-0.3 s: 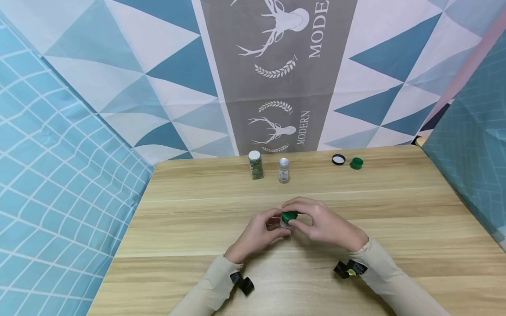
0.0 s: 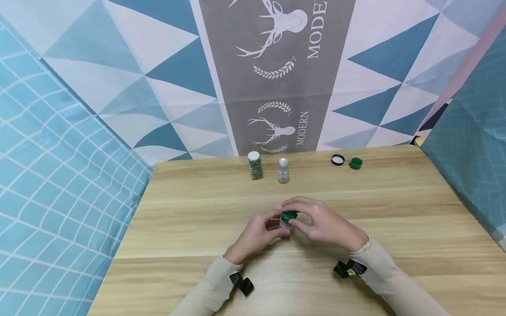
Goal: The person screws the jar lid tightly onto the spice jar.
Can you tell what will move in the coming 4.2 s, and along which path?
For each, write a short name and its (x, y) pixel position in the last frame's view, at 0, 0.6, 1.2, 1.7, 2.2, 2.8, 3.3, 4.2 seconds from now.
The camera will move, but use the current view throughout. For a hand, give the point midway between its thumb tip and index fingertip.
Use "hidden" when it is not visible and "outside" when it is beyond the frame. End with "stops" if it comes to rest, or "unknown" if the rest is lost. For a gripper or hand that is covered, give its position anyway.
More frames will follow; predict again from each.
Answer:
right hand: (281, 217) (293, 198) (280, 213) (282, 216) (281, 217) (281, 216) (282, 212) (282, 220)

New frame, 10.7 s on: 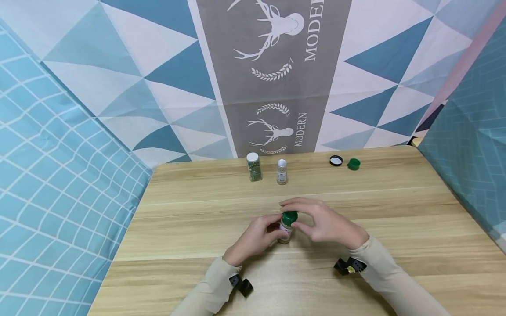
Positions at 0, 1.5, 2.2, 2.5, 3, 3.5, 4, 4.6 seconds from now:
right hand: (281, 219) (280, 220) (282, 222) (282, 222) (281, 224) (280, 229) (276, 232) (276, 231)

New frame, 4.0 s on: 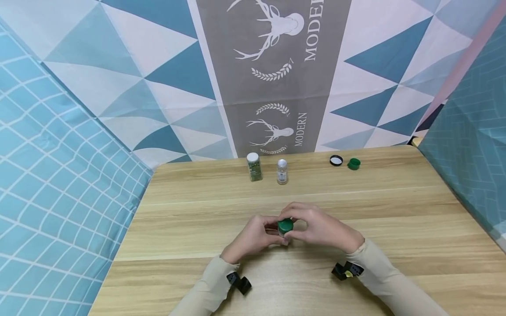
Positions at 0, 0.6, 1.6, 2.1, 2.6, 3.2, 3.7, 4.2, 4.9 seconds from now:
green jar lid: (285, 226) (286, 224) (285, 224) (284, 221) (278, 218) (272, 215) (269, 213) (260, 206) (249, 199)
small glass spice jar with white label: (283, 234) (284, 234) (285, 234) (283, 231) (278, 228) (272, 224) (268, 222) (261, 216) (251, 208)
left hand: (286, 235) (287, 235) (284, 237) (282, 235) (275, 231) (270, 228) (266, 224) (258, 219) (247, 210)
right hand: (276, 232) (276, 231) (276, 231) (275, 228) (270, 226) (266, 223) (262, 220) (255, 213) (245, 205)

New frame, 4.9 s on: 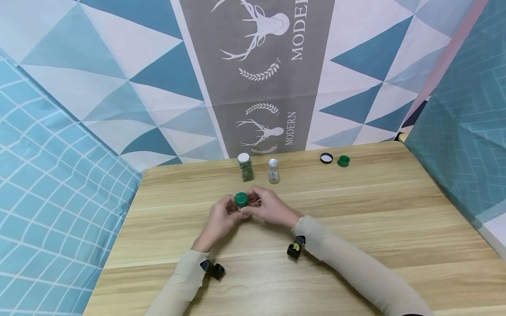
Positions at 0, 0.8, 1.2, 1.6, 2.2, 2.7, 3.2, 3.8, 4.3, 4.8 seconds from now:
green jar lid: (241, 199) (233, 190) (231, 186) (229, 183) (225, 179) (218, 178) (211, 177) stops
small glass spice jar with white label: (243, 209) (236, 200) (234, 195) (232, 193) (228, 190) (221, 188) (215, 188) stops
left hand: (239, 211) (231, 200) (228, 196) (226, 193) (222, 189) (216, 187) (209, 187) (206, 186) (201, 182) (192, 177)
right hand: (237, 206) (230, 196) (227, 191) (225, 189) (221, 185) (214, 185) (207, 184) (203, 182) (204, 181) (215, 185)

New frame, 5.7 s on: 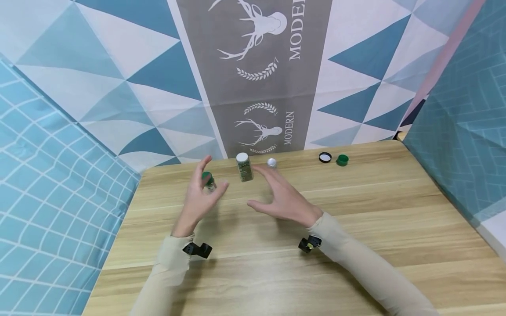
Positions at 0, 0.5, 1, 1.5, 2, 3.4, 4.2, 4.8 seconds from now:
jar of green herbs with white top: (244, 168) (244, 168) (244, 168) (244, 168) (243, 166) (244, 171) (245, 182) (248, 189)
left hand: (214, 169) (232, 175) (237, 166) (238, 161) (239, 162) (235, 166) (237, 178) (240, 184)
right hand: (245, 185) (261, 189) (269, 192) (271, 188) (270, 185) (264, 184) (249, 184) (246, 187)

